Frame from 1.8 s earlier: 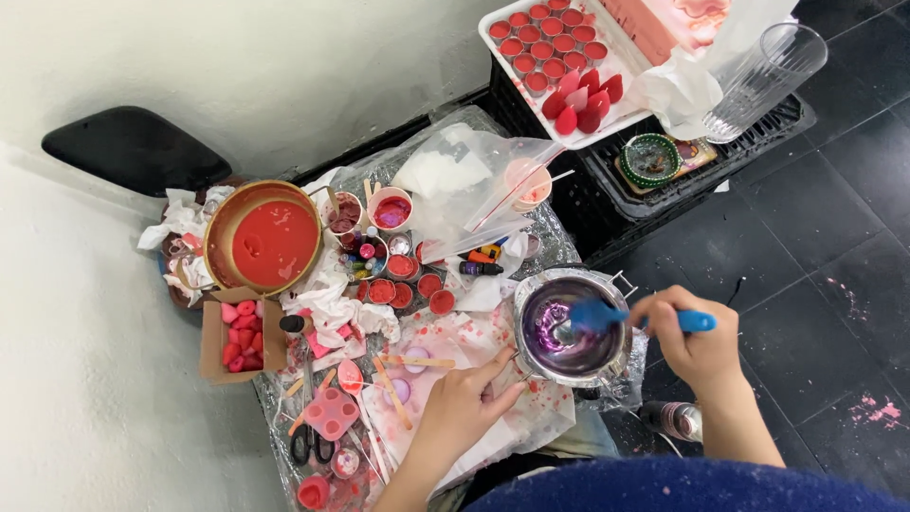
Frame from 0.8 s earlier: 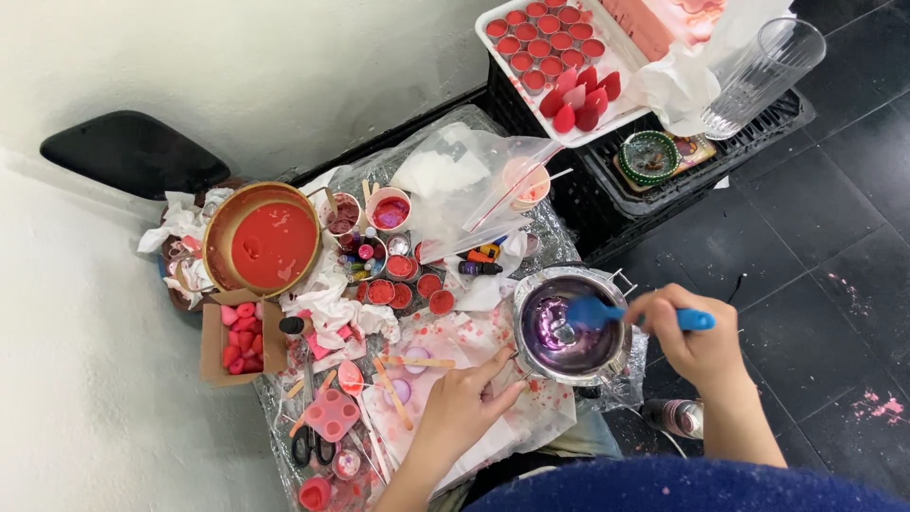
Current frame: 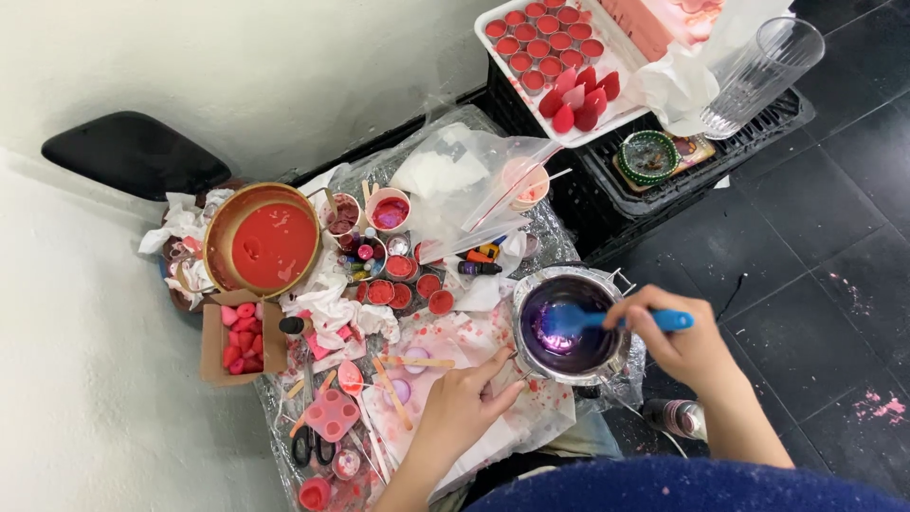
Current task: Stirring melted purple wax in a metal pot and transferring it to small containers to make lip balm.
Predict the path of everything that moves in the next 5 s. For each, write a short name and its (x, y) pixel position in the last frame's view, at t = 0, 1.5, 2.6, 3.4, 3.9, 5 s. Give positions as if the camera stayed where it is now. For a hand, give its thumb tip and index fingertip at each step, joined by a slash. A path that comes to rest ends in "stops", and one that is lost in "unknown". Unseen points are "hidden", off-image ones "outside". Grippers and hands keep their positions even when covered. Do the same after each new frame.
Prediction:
blue silicone spatula: (611, 320) (630, 369) (652, 320) (638, 347) stops
right hand: (640, 302)/(627, 312) (637, 382)/(652, 382) (727, 311)/(676, 313) (667, 347)/(653, 368) (663, 334)/(645, 359) (633, 346)/(636, 341)

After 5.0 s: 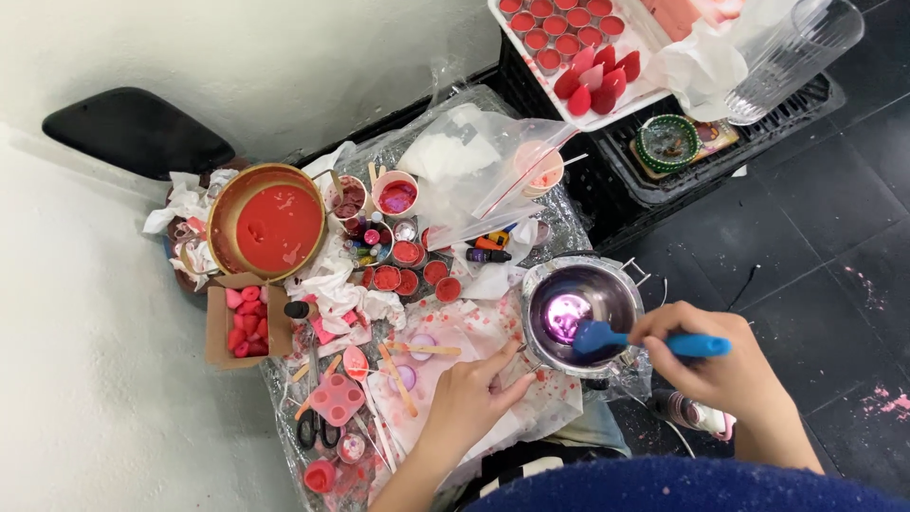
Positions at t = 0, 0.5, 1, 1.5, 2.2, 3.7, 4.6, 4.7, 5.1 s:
blue silicone spatula: (643, 341) (633, 340) (654, 329) (532, 389) (505, 406) (535, 385) stops
steel melting pot with wire handle: (582, 314) (582, 314) (584, 324) (452, 390) (418, 419) (431, 415) (449, 405) stops
left hand: (530, 382)/(516, 343) (535, 387)/(522, 349) (548, 402)/(521, 399) (460, 476)/(437, 490) (434, 488)/(416, 510) (441, 482)/(425, 500) (449, 473)/(434, 490) stops
right hand: (644, 344)/(647, 338) (654, 329)/(642, 327) (682, 315)/(668, 320) (568, 402)/(561, 400) (530, 419)/(523, 417) (561, 392)/(557, 384) (558, 397)/(555, 394) stops

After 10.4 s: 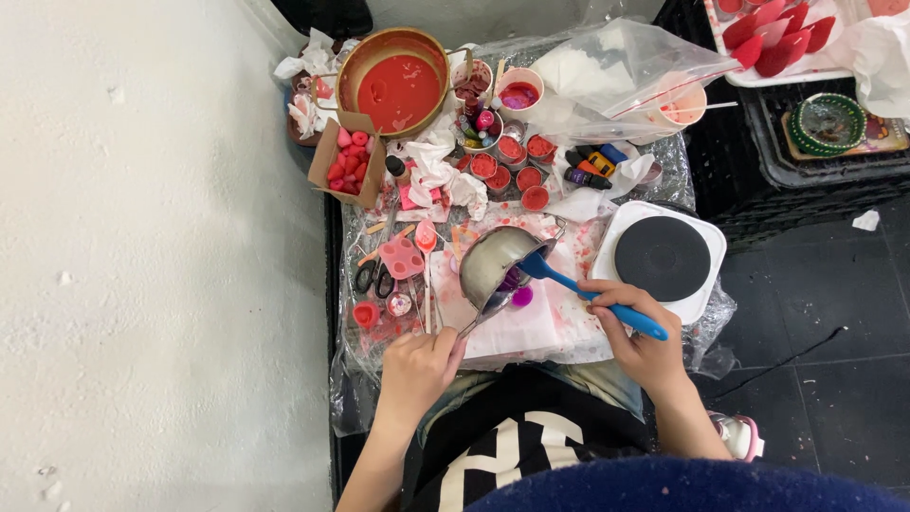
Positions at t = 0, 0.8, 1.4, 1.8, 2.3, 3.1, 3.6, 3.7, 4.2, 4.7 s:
blue silicone spatula: (587, 296) (569, 278) (557, 271) (561, 270) (612, 268) (731, 278) (757, 289) (755, 287) stops
steel melting pot with wire handle: (502, 270) (486, 267) (479, 265) (472, 266) (517, 238) (641, 248) (667, 255) stops
left hand: (463, 339)/(449, 343) (457, 335)/(438, 341) (455, 334)/(435, 343) (456, 336)/(435, 348) (494, 312)/(479, 308) (583, 305)/(560, 305) (518, 277)/(533, 274) (490, 299)/(494, 292) (523, 318)/(500, 299) (510, 313)/(494, 294)
right hand: (597, 307)/(596, 302) (578, 293)/(580, 285) (565, 280)/(567, 268) (571, 274)/(573, 263) (628, 272)/(626, 262) (763, 277)/(767, 272) (805, 282)/(801, 286) (806, 284)/(802, 286) (795, 286)/(793, 288) (800, 288)/(800, 291)

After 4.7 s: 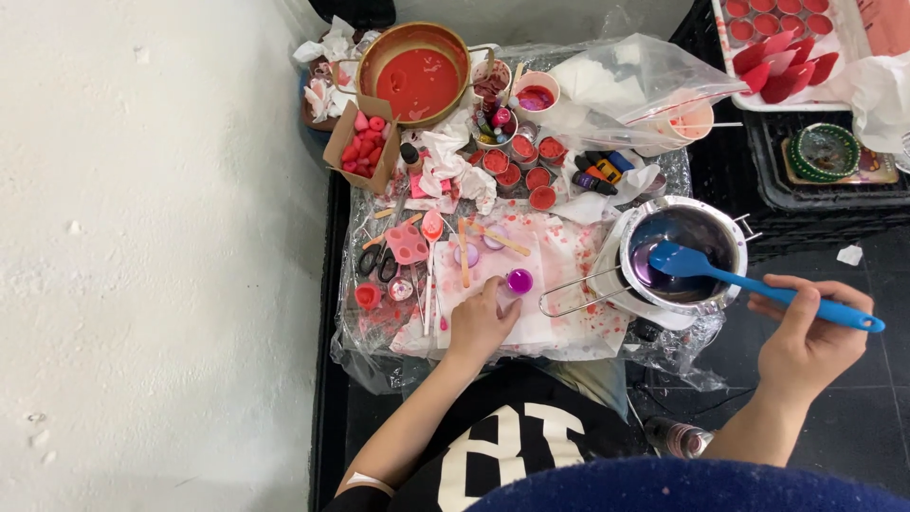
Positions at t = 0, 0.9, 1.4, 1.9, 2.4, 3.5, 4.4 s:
blue silicone spatula: (756, 287) (730, 291) stops
clear zip bag of white wax: (634, 95) (634, 95) (634, 95) (634, 95) (634, 95) (618, 109) (614, 102)
left hand: (518, 302)/(503, 283) (576, 304)/(568, 262) (471, 289)/(455, 259) (369, 266)/(371, 255) (408, 256)/(405, 247) (598, 158)/(601, 126) (597, 144)/(581, 91)
right hand: (804, 293)/(803, 297) (764, 298)/(770, 305) (689, 265)/(691, 262) (642, 247)/(640, 233) (629, 241)/(637, 232) (689, 148)/(665, 132) (679, 133)/(663, 117)

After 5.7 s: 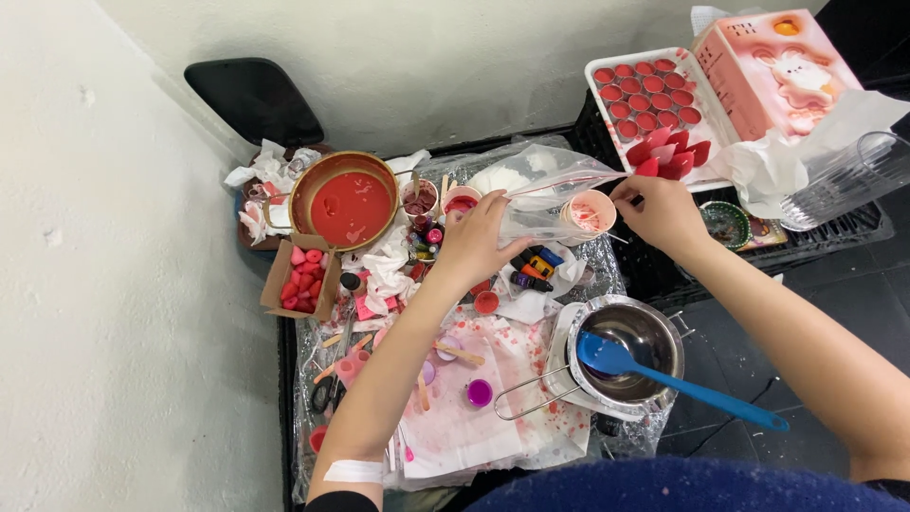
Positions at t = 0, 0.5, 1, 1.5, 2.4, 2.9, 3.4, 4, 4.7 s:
white candle wick: (614, 236) (618, 204) (630, 224) (550, 324) (446, 416) (451, 414) (454, 409) (454, 408) (468, 394)
clear zip bag of white wax: (537, 186) (537, 188) (539, 189) (525, 216) stops
left hand: (529, 243)/(503, 198) (528, 243)/(503, 200) (530, 252)/(511, 208) (520, 315)/(520, 281) (450, 411)/(447, 392) (463, 408)/(456, 389) (456, 403)/(453, 387) (469, 397)/(466, 384) (468, 394)/(467, 383)
right hand: (615, 207)/(613, 197) (633, 203)/(630, 196) (660, 220)/(658, 210) (601, 298)/(595, 282) (493, 392)/(479, 377) (482, 399)/(481, 388) (483, 398)/(485, 386) (476, 399)/(474, 386) (558, 491)/(552, 474)

